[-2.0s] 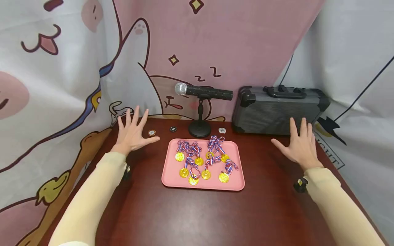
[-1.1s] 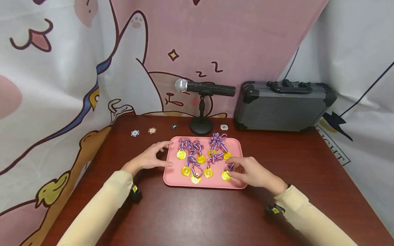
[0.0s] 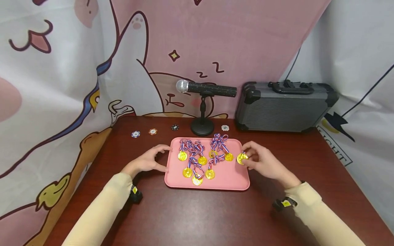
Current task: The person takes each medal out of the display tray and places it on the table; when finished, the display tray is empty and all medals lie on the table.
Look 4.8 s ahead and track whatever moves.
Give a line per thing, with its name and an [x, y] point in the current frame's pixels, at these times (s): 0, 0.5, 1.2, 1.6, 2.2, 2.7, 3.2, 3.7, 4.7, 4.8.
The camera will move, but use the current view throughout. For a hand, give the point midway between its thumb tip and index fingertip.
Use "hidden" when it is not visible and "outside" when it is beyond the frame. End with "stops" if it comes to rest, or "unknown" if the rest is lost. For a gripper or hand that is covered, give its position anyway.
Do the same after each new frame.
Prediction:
gold medal with striped ribbon: [242, 159] [258, 138] [253, 147] stops
gold medal with striped ribbon: [229, 157] [229, 157] [229, 157] [229, 157] [230, 157] [237, 153] [273, 132] [269, 144] [263, 149] [263, 149]
right hand: [246, 157] [263, 136] [259, 145] [239, 149] [231, 155] [242, 150] [280, 129] [276, 140] [265, 142] [257, 142]

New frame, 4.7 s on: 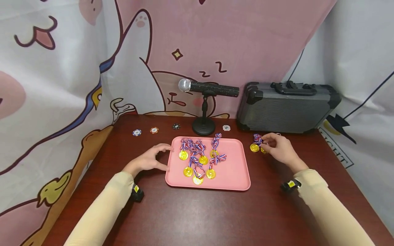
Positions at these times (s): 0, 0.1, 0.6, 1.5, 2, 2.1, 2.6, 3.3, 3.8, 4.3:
gold medal with striped ribbon: [214, 154] [214, 154] [214, 154] [218, 152] [236, 140] [244, 137] [283, 130] [276, 150] stops
right hand: [266, 143] [259, 143] [225, 148] [220, 153] [241, 138] [249, 135] [289, 128] [281, 149] [259, 146] [220, 169]

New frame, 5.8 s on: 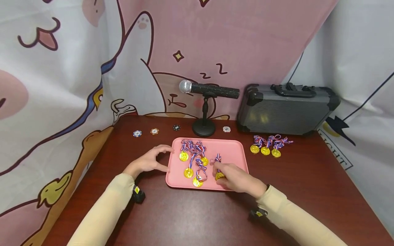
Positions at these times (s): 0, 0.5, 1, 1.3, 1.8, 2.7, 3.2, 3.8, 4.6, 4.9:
gold medal with striped ribbon: [220, 176] [252, 147] [297, 134] [294, 149] [289, 154] stops
gold medal with striped ribbon: [204, 161] [204, 161] [204, 161] [204, 161] [204, 161] [204, 161] [204, 161] [208, 161] [250, 139] [256, 150]
right hand: [220, 179] [254, 147] [302, 131] [298, 146] [292, 153] [232, 155] [207, 160] [208, 164] [252, 138] [259, 149]

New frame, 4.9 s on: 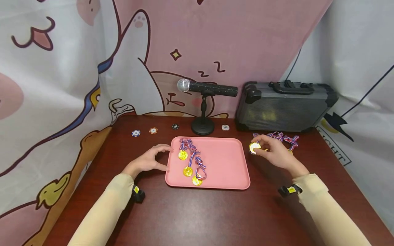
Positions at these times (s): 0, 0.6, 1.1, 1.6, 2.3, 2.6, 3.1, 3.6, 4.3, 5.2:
gold medal with striped ribbon: [255, 148] [256, 163] [256, 169] stops
gold medal with striped ribbon: [197, 180] [197, 180] [197, 180] [197, 180] [196, 181] [197, 181] [203, 180] [214, 174] [266, 145] [267, 165]
right hand: [258, 147] [259, 161] [262, 156] [227, 163] [198, 182] [200, 182] [205, 184] [215, 175] [268, 145] [271, 164]

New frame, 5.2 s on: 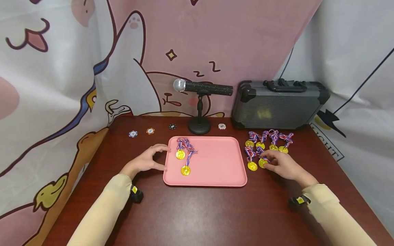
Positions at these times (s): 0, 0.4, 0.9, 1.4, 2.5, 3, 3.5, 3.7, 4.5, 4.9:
gold medal with striped ribbon: [185, 171] [185, 171] [185, 171] [185, 171] [223, 154] [272, 140] [275, 162] [273, 168] stops
right hand: [267, 161] [266, 160] [231, 156] [190, 171] [224, 155] [273, 140] [277, 161] [276, 165] [266, 153] [220, 150]

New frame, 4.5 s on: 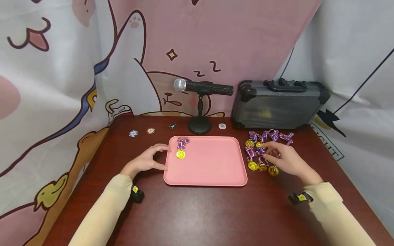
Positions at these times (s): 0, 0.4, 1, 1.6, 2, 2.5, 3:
gold medal with striped ribbon: [180, 154] [180, 154] [180, 155] [196, 157] [233, 145] [278, 148] [286, 162]
right hand: [267, 152] [220, 150] [184, 154] [198, 158] [235, 144] [282, 146] [290, 160]

